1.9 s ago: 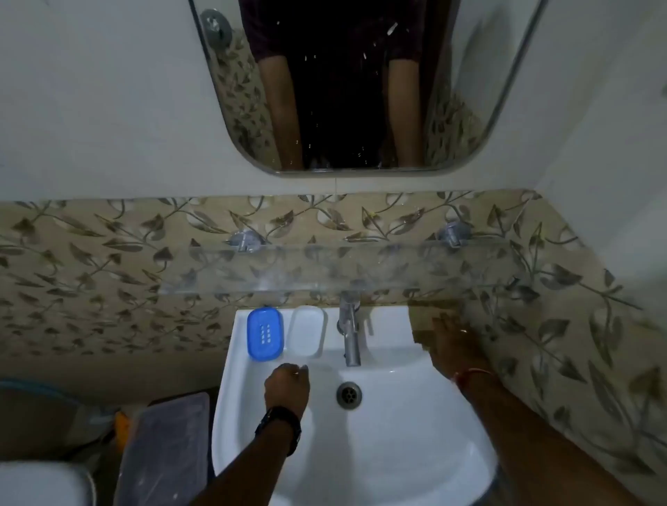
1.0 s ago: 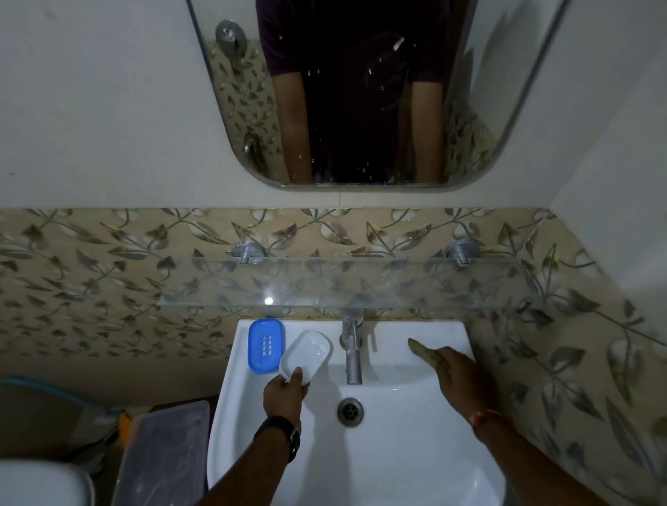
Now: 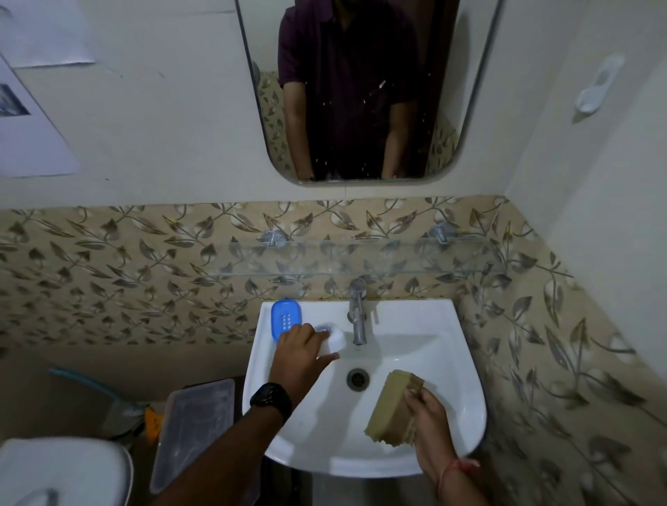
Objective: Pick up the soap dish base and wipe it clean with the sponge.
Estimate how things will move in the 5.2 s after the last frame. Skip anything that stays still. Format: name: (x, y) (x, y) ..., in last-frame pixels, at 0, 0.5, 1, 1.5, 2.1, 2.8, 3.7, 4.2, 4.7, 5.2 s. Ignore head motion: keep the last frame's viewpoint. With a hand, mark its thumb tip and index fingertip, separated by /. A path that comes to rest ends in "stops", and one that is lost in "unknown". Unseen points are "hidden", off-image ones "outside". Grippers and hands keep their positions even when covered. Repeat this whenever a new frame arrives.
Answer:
white soap dish half: (329, 338) (338, 359) (347, 360) (338, 370) (334, 353) (339, 359) (336, 346) (334, 362) (330, 372) (327, 353)
olive-brown sponge cloth: (393, 408) (379, 395) (360, 408) (349, 371) (341, 346) (351, 342) (339, 382) (343, 413) (338, 357) (341, 405)
left hand: (333, 357)/(322, 337) (327, 330)/(323, 342) (347, 324)/(357, 328) (330, 313)/(367, 339) (324, 294)/(360, 320) (334, 296)/(368, 325) (326, 304)/(353, 328) (327, 311)/(345, 333) (325, 314)/(352, 338) (310, 305)/(324, 316)
right hand: (406, 393)/(403, 385) (391, 381)/(384, 372) (363, 379)/(363, 374) (339, 353)/(337, 338) (331, 349)/(336, 364) (342, 329)/(339, 328) (330, 369)/(323, 373) (344, 404)/(341, 412) (347, 362)/(336, 350) (330, 389)/(319, 386)

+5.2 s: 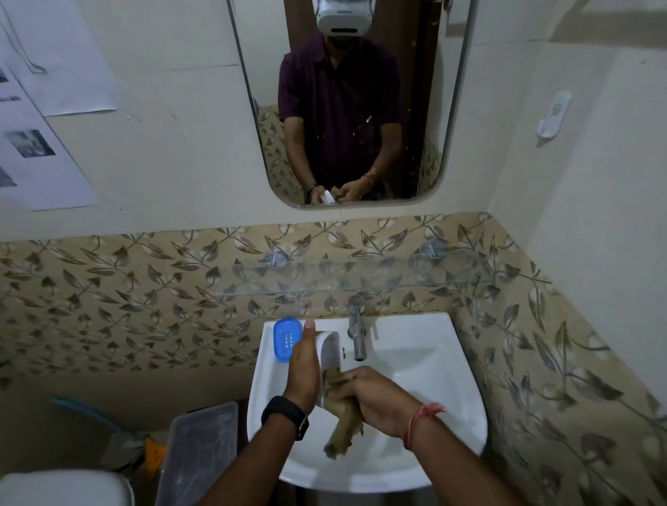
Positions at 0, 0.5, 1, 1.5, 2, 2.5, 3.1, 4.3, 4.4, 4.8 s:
white soap dish half: (328, 365) (324, 353) (320, 353) (315, 354) (314, 355) (312, 335) (326, 348) (329, 346) (322, 352) (321, 355)
olive-brown sponge cloth: (342, 410) (330, 384) (331, 370) (323, 378) (319, 349) (378, 416) (350, 414) (325, 370) (331, 392) (354, 313)
left hand: (310, 319)/(324, 331) (315, 322)/(341, 343) (302, 308)/(334, 326) (293, 313)/(324, 326) (297, 316)/(328, 326) (298, 293)/(325, 310) (317, 306)/(342, 319) (308, 313)/(344, 331) (297, 316)/(337, 331) (298, 306)/(329, 324)
right hand: (332, 398)/(321, 396) (326, 360)/(315, 368) (332, 361)/(320, 348) (342, 383)/(336, 397) (333, 358)/(309, 348) (359, 390)/(368, 405) (336, 383)/(328, 391) (324, 365)/(305, 363) (325, 379)/(316, 387) (374, 326)/(344, 303)

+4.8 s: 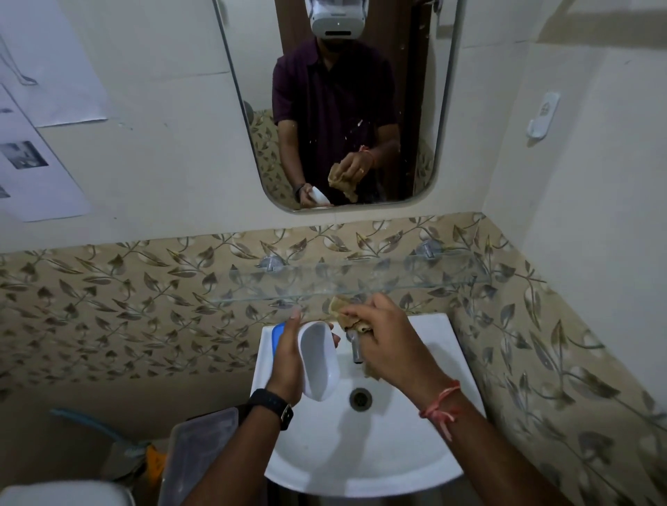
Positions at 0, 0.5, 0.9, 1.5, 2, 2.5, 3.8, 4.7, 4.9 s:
white soap dish half: (318, 360) (330, 364) (310, 355) (298, 351) (300, 349) (326, 358) (304, 350) (314, 356) (315, 351)
olive-brown sponge cloth: (350, 317) (331, 387) (371, 372) (307, 378) (375, 401) (327, 381) (355, 392) (316, 380) (324, 374)
left hand: (294, 311)/(326, 328) (314, 317)/(341, 340) (274, 317)/(315, 326) (278, 310)/(315, 324) (283, 318)/(303, 320) (331, 328)/(346, 333) (284, 317)/(311, 315) (313, 324)/(332, 330) (314, 317)/(333, 323)
right hand: (370, 330)/(340, 307) (340, 400)/(323, 399) (374, 352)/(364, 338) (313, 372)/(308, 375) (371, 378)/(351, 374) (336, 398)/(318, 395) (359, 378)/(344, 366) (329, 395)/(308, 391) (339, 390)/(319, 374)

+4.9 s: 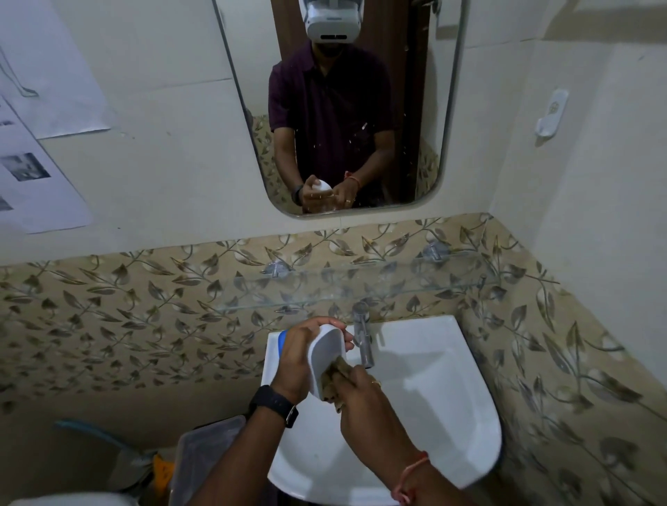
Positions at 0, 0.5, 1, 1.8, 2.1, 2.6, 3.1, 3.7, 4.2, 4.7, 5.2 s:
white soap dish half: (325, 359) (323, 363) (322, 361) (324, 367) (327, 384) (328, 378) (314, 377) (323, 342) (336, 358) (342, 369) (342, 347)
olive-brown sponge cloth: (335, 382) (331, 390) (338, 421) (331, 385) (335, 378) (339, 402) (350, 434) (336, 368) (350, 347) (356, 350) (370, 363)
left hand: (323, 324)/(342, 330) (318, 327)/(337, 331) (311, 330)/(334, 334) (319, 329)/(333, 337) (320, 341)/(322, 354) (315, 337)/(326, 352) (296, 340)/(314, 348) (311, 329)/(324, 344) (321, 328)/(339, 334) (320, 334)/(337, 341) (308, 352)/(322, 347)
right hand: (350, 398)/(329, 382) (345, 398)/(325, 392) (330, 399)/(313, 391) (360, 407)/(335, 392) (358, 389)/(338, 380) (351, 399)/(344, 405) (349, 398)/(332, 405) (340, 382)/(332, 345) (360, 360)/(340, 334) (361, 358)/(344, 340) (373, 351)/(370, 340)

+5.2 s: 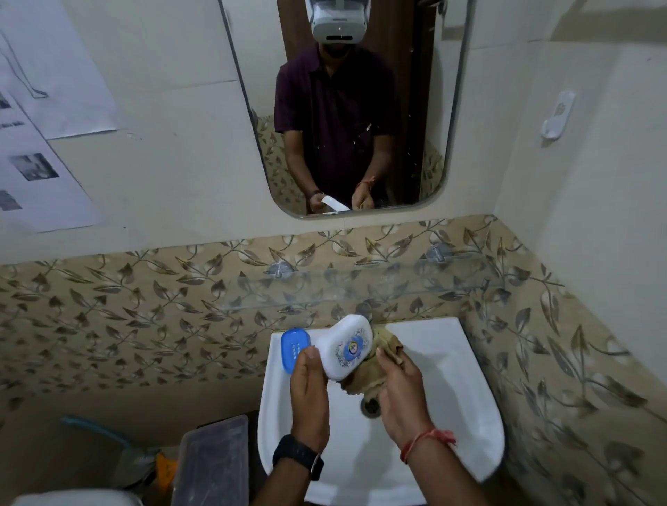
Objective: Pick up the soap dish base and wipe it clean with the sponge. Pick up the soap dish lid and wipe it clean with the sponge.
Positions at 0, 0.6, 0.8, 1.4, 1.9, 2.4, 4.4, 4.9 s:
white soap dish half: (345, 347) (344, 340) (338, 344) (344, 367) (342, 364) (346, 346) (334, 338) (334, 338)
blue perforated soap dish half: (294, 348) (294, 348) (294, 348) (294, 348) (294, 348) (294, 348) (294, 348) (310, 357)
olive-brown sponge cloth: (373, 364) (380, 372) (369, 385) (364, 371) (360, 350) (351, 373) hidden hidden
left hand: (311, 353)/(324, 347) (342, 363)/(350, 377) (344, 369)/(343, 387) (333, 370)/(341, 382) (330, 359)/(342, 368) (330, 346)/(341, 358) unknown
right hand: (376, 352)/(373, 341) (378, 369)/(377, 360) (371, 377)/(367, 367) (366, 374)/(363, 343) (362, 364)/(355, 334) (363, 390)/(349, 357) unknown

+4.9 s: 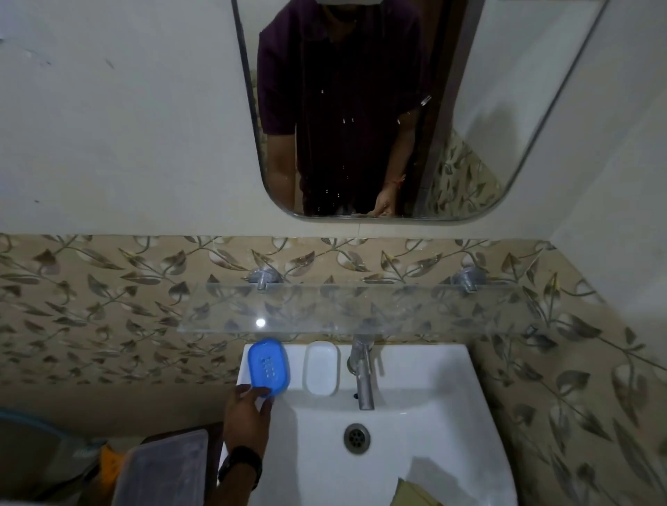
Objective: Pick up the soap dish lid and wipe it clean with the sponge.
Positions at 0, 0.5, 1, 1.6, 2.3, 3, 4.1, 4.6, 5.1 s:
blue perforated soap dish half: (293, 393) (320, 424) (363, 472) (323, 441) (332, 414) (341, 416) (322, 411) (326, 410) (317, 418)
olive-brown sponge cloth: hidden hidden (399, 502) (397, 505) (337, 443) (355, 380) (365, 479) (355, 449) (349, 408)

